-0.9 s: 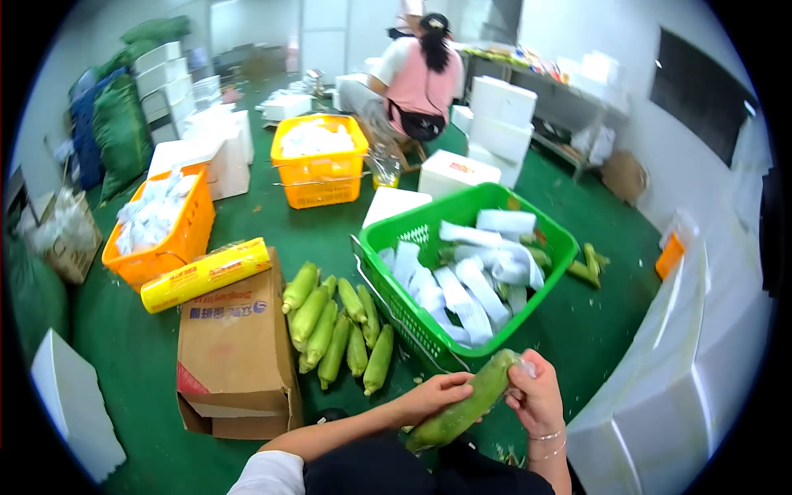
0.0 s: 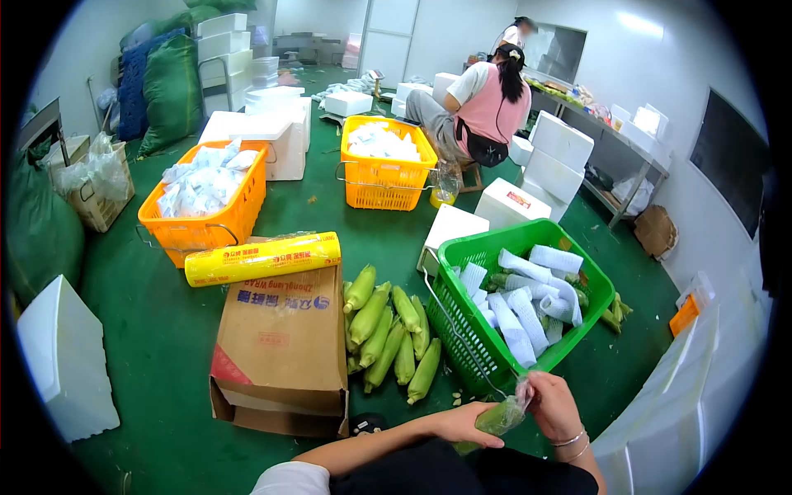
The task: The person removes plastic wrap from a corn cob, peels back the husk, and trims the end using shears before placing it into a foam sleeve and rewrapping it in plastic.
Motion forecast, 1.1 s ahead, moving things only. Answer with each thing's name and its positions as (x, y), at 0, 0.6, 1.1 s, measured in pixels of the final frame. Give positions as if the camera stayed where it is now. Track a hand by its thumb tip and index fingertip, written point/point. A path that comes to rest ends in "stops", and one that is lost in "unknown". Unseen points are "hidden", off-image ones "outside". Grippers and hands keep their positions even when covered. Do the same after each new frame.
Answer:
clear plastic wrap: (516, 402) (516, 405) (505, 424)
left hand: (502, 440)/(512, 416) (502, 425)/(516, 414) (507, 420)/(503, 414)
right hand: (533, 375)/(530, 391) (517, 398)/(514, 390) (511, 401)/(504, 414)

